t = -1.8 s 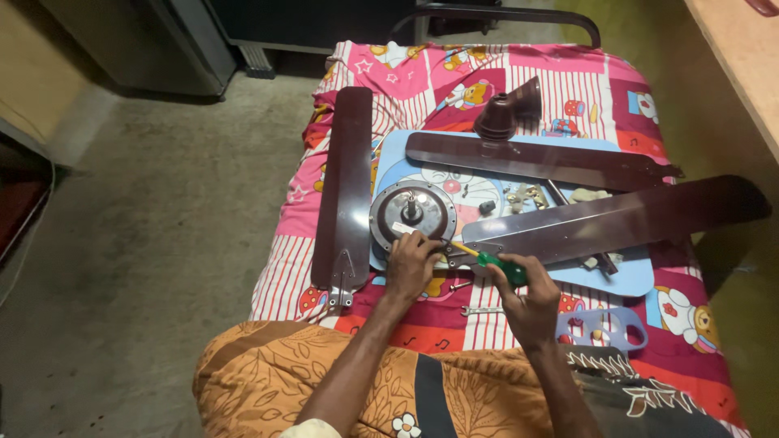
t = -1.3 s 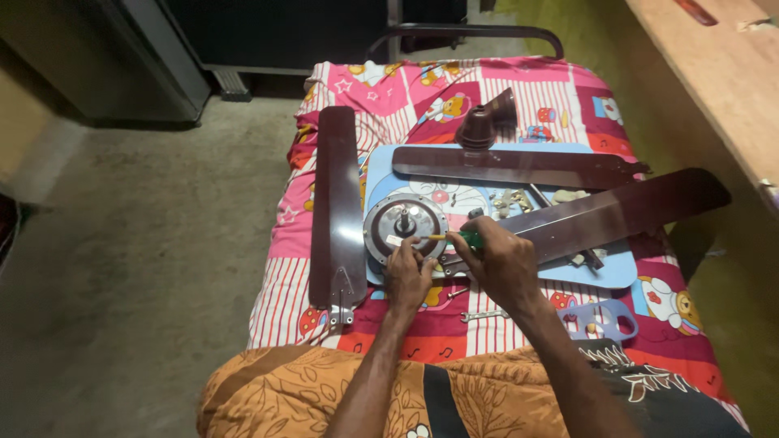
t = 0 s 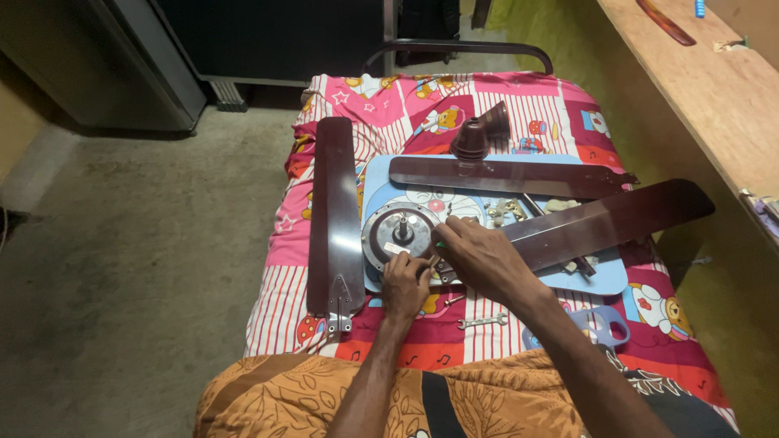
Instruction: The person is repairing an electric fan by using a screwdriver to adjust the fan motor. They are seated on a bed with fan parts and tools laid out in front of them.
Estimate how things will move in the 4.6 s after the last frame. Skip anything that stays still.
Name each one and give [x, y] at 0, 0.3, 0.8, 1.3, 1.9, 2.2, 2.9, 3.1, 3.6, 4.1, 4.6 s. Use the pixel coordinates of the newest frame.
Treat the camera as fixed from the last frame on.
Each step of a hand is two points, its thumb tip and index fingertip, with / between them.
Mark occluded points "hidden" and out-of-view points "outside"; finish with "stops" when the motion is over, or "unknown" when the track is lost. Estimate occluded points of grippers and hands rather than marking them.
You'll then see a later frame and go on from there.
green-handled screwdriver with yellow shaft: [439, 246] [440, 244] [434, 236] [425, 251] hidden hidden hidden hidden hidden hidden [416, 258]
left hand: [432, 271]/[426, 264] [432, 269]/[426, 264] [428, 272]/[422, 266] [427, 273]/[421, 271] [429, 272]/[419, 262] [427, 279]/[420, 267] [423, 279]/[417, 268] [427, 279]/[416, 268] [416, 281]/[411, 273] [416, 279]/[412, 268] [421, 283]/[415, 276]
right hand: [439, 252]/[445, 237] [438, 250]/[446, 237] [424, 240]/[437, 223] [428, 246]/[431, 230] [403, 232]/[408, 267] [405, 218]/[420, 249] [419, 222]/[415, 254] [404, 221]/[412, 253] [387, 226]/[392, 233] [409, 268]/[391, 250] [417, 266]/[402, 256]

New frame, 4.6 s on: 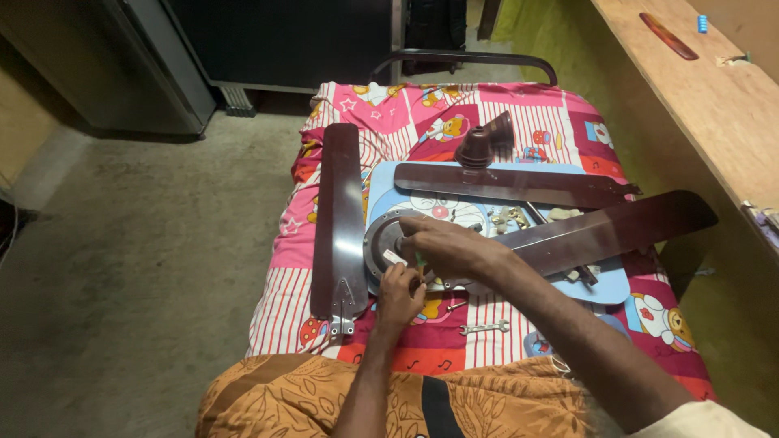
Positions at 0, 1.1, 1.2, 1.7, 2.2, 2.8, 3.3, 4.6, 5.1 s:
green-handled screwdriver with yellow shaft: [420, 259] [425, 255] [430, 256] [498, 245] [521, 270] [518, 270] stops
left hand: [424, 286]/[418, 279] [423, 284]/[417, 280] [424, 285]/[417, 279] [422, 283]/[420, 273] [425, 276]/[414, 276] [427, 276]/[417, 269] [435, 282]/[421, 267] [421, 275]/[414, 276] [399, 269]/[391, 277]
right hand: [421, 267]/[406, 256] [415, 250]/[423, 224] [419, 239]/[432, 233] [524, 235]/[530, 228] [557, 274]/[553, 282] [553, 275]/[549, 283] stops

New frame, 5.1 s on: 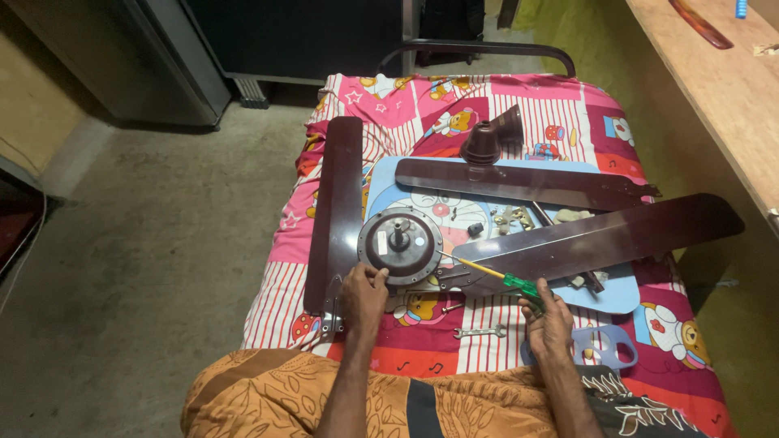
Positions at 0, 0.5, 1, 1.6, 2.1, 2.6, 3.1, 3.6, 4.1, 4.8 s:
green-handled screwdriver with yellow shaft: [506, 279] [504, 279] [505, 278] [502, 279] [537, 316] [458, 314] [464, 251] [467, 240] [457, 226] [428, 223]
left hand: [384, 272]/[375, 280] [367, 267]/[363, 265] [370, 268]/[367, 265] [366, 261]/[360, 267] [423, 275]/[432, 290] [440, 293]/[447, 301] [404, 278]/[406, 271] [421, 280]/[419, 269] [432, 269]/[428, 252] [430, 271]/[426, 266]
right hand: [543, 284]/[542, 291] [541, 283]/[540, 291] [541, 283]/[540, 290] [538, 284]/[539, 289] [561, 279]/[547, 284] [444, 313]/[441, 294] [456, 253]/[448, 245] [448, 239]/[457, 234] [453, 209]/[449, 202] [417, 226]/[422, 215]

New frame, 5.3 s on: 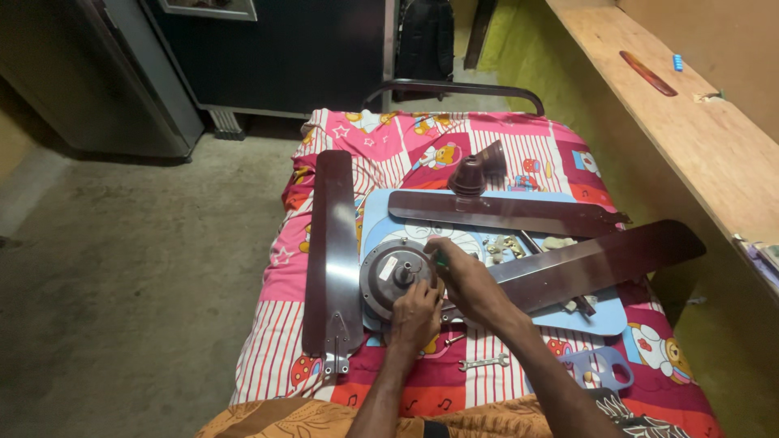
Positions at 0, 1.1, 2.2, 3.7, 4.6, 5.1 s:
green-handled screwdriver with yellow shaft: [439, 263] [459, 260] [459, 265] [451, 276] hidden hidden
right hand: [437, 268]/[431, 246] [445, 254]/[454, 252] [453, 262]/[453, 252] [447, 238]/[447, 260] [451, 267]/[448, 251] [443, 294]/[433, 279]

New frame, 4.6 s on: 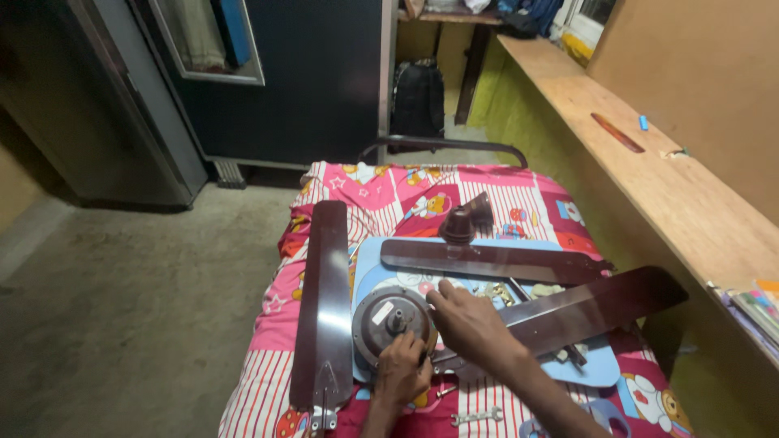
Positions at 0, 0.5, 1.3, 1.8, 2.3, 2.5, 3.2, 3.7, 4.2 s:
round brown fan motor: [394, 326] [392, 325] [385, 328] [387, 330] [389, 330] [389, 330] [388, 328] [383, 324] [379, 332]
left hand: [428, 361]/[421, 354] [427, 359]/[421, 340] [424, 357]/[416, 348] [417, 360]/[413, 344] [419, 358]/[415, 339] [419, 360]/[414, 342] [416, 357]/[414, 341] [415, 350]/[412, 336] [415, 346]/[414, 335]
right hand: [435, 317]/[433, 300] [428, 345]/[417, 329] [437, 309]/[448, 306] [440, 315]/[455, 313] [439, 316]/[454, 311] [438, 316]/[453, 312] [433, 315]/[444, 303] [419, 318]/[424, 290] [429, 331]/[446, 306]

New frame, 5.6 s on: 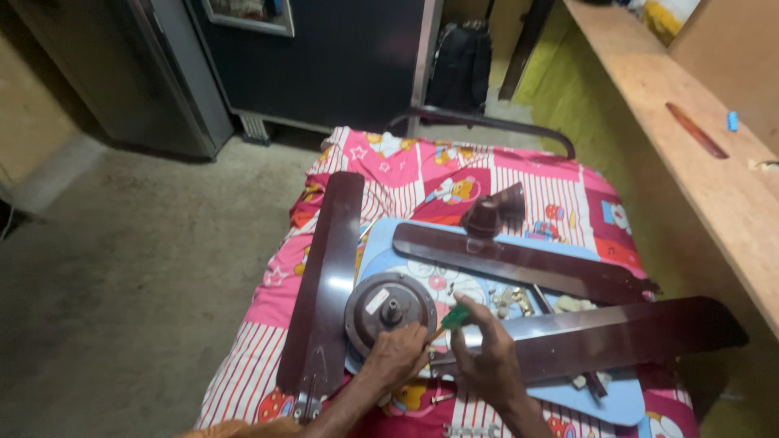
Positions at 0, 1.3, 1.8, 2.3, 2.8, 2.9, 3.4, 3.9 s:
green-handled screwdriver with yellow shaft: [447, 324] [511, 324] [500, 323] [436, 351] [436, 363] [432, 365] [425, 379] [445, 344]
left hand: [427, 351]/[420, 344] [423, 347]/[414, 345] [422, 354]/[418, 340] [425, 344]/[413, 349] [380, 363]/[374, 340] [371, 361]/[365, 324] [374, 354]/[354, 301] [362, 343]/[354, 330]
right hand: [450, 330]/[458, 297] [515, 301]/[538, 276] [489, 326]/[493, 296] [437, 364]/[426, 337] [426, 368]/[420, 346] [427, 379]/[415, 351] [415, 387]/[403, 362] [432, 341]/[435, 330]

